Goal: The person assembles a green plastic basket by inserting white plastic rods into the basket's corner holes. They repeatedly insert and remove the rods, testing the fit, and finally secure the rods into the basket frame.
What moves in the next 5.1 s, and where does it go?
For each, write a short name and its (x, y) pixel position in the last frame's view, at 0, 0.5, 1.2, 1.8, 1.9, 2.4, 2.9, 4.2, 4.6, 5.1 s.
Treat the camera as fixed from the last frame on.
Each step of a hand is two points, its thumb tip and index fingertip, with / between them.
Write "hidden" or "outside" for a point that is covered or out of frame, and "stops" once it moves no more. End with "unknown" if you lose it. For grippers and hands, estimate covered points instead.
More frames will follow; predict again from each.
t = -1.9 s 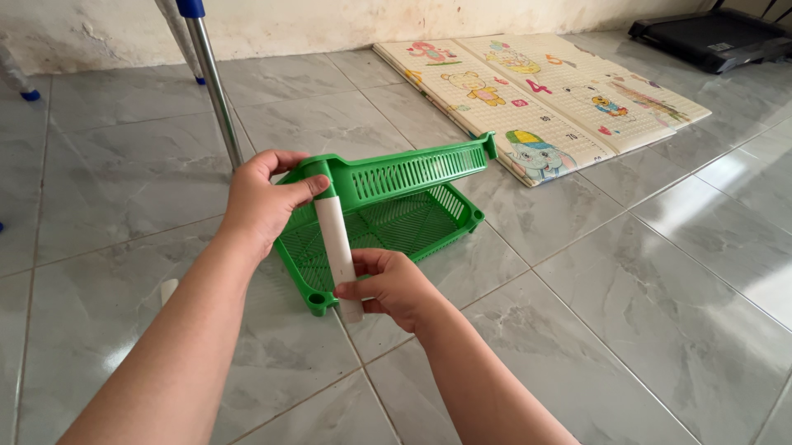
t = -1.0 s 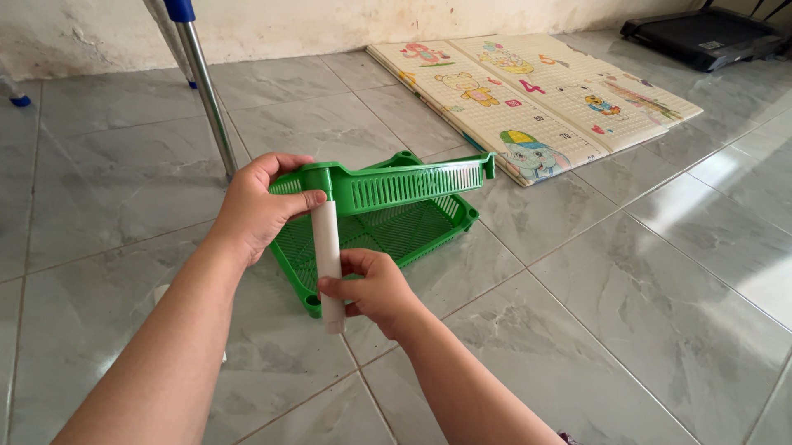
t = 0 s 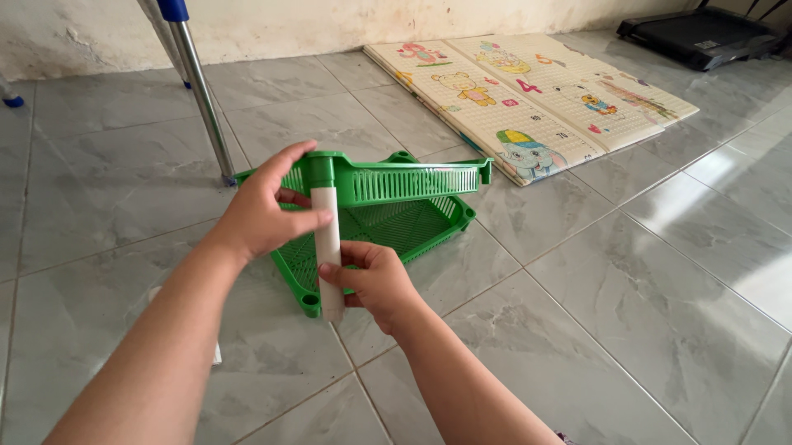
green plastic basket tray: (365, 180) (369, 179) (371, 186) (373, 184) (375, 184) (381, 168) (381, 166) (376, 173) (372, 174) (358, 157)
white plastic rod: (328, 252) (333, 248) (332, 249) (332, 257) (332, 260) (346, 228) (347, 228) (341, 236) (342, 240) (345, 227)
left hand: (326, 215)/(313, 144) (357, 213)/(319, 132) (361, 215)/(332, 138) (350, 215)/(331, 170) (349, 216)/(329, 170) (359, 219)/(326, 127) (359, 224)/(327, 131) (352, 229)/(342, 144) (351, 237)/(343, 151) (319, 269)/(320, 236)
right hand: (323, 267)/(322, 250) (328, 263)/(328, 246) (326, 265)/(325, 247) (324, 273)/(322, 255) (326, 276)/(324, 257) (344, 247)/(340, 228) (341, 244)/(336, 228) (364, 237)/(413, 173) (363, 201)/(392, 169) (372, 162)/(393, 154)

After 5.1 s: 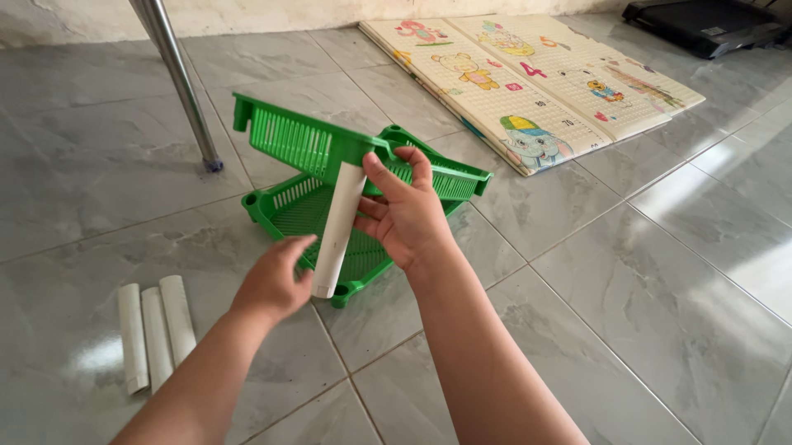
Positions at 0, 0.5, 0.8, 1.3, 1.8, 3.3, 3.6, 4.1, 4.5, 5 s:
green plastic basket tray: (353, 151) (352, 149) (353, 125) (350, 139) (331, 155) (338, 145) (328, 148) (321, 146) (320, 153) (345, 147)
green plastic basket tray: (349, 237) (352, 238) (339, 228) (341, 220) (341, 224) (343, 224) (340, 223) (338, 223) (336, 225) (338, 219)
white plastic rod: (338, 230) (333, 224) (344, 212) (354, 224) (352, 239) (358, 237) (351, 240) (348, 241) (345, 245) (348, 238)
left hand: (308, 273)/(309, 236) (347, 314)/(351, 284) (351, 317)/(347, 283) (356, 303)/(355, 278) (353, 305)/(350, 279) (347, 303)/(346, 272) (347, 305)/(347, 276) (349, 304)/(345, 275) (349, 303)/(344, 280) (349, 292)/(343, 271)
right hand: (370, 157)/(392, 148) (337, 185)/(379, 135) (346, 182)/(392, 124) (359, 204)/(393, 153) (356, 223)/(382, 166) (363, 230)/(388, 167) (356, 231)/(381, 168) (353, 234)/(376, 169) (349, 237)/(373, 172) (353, 230)/(386, 175)

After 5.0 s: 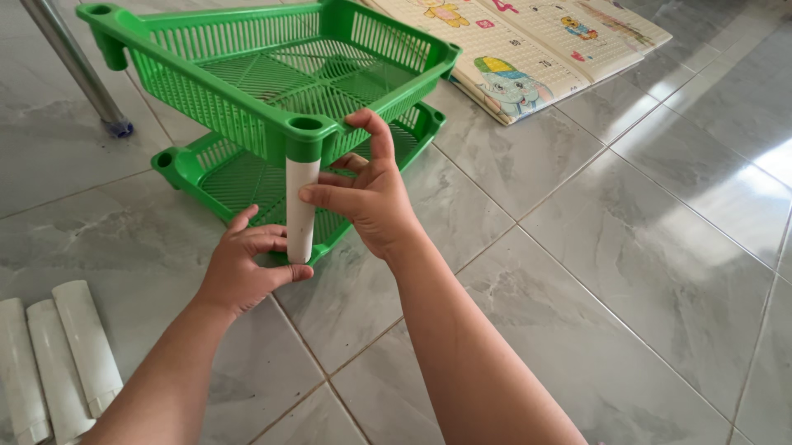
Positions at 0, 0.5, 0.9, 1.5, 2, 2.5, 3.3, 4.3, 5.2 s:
green plastic basket tray: (282, 74) (269, 72) (270, 71) (259, 70) (267, 73) (250, 72) (240, 61) (242, 66) (264, 85)
green plastic basket tray: (282, 183) (277, 183) (277, 181) (288, 160) (268, 174) (268, 175) (263, 178) (258, 185) (266, 182)
white plastic rod: (301, 210) (297, 215) (297, 216) (282, 223) (292, 204) (295, 208) (299, 222) (318, 231) (307, 243)
right hand: (306, 198)/(347, 118) (304, 195)/(340, 121) (300, 193)/(338, 121) (278, 221)/(311, 130) (288, 193)/(291, 94) (289, 201)/(271, 100) (294, 218)/(275, 132) (315, 234)/(290, 162) (303, 245)/(284, 181)

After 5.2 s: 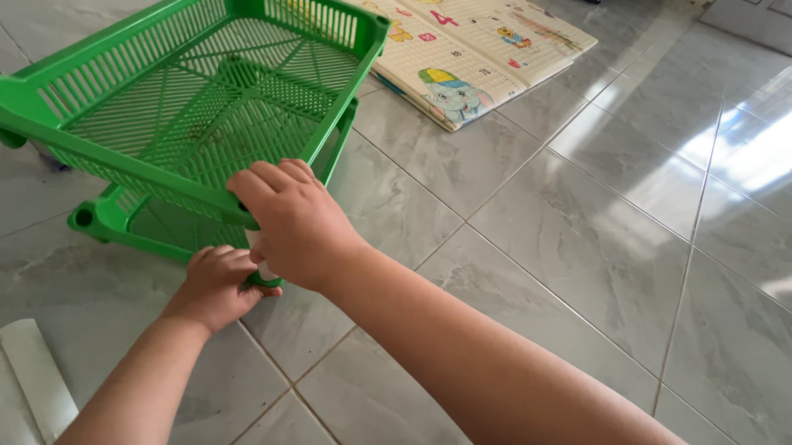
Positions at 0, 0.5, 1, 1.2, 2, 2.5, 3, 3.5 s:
green plastic basket tray: (204, 105) (199, 101) (229, 106) (282, 114) (288, 110) (305, 127) (274, 126) (233, 129)
green plastic basket tray: (217, 198) (219, 193) (242, 196) (291, 198) (335, 200) (334, 217) (279, 236) (249, 238)
white plastic rod: (261, 253) (265, 247) (259, 260) (244, 266) (223, 260) (207, 264) (95, 248) (13, 214)
left hand: (279, 293)/(271, 263) (279, 292)/(271, 272) (282, 307)/(275, 283) (274, 316)/(269, 280) (268, 289)/(242, 227) (251, 298)/(245, 286) (157, 292)/(132, 256) (176, 267)/(85, 249)
right hand: (258, 256)/(232, 195) (265, 245)/(243, 173) (262, 257)/(239, 191) (241, 263)/(233, 194) (223, 247)/(212, 198) (220, 265)/(197, 165) (393, 208)/(366, 178) (342, 220)/(309, 186)

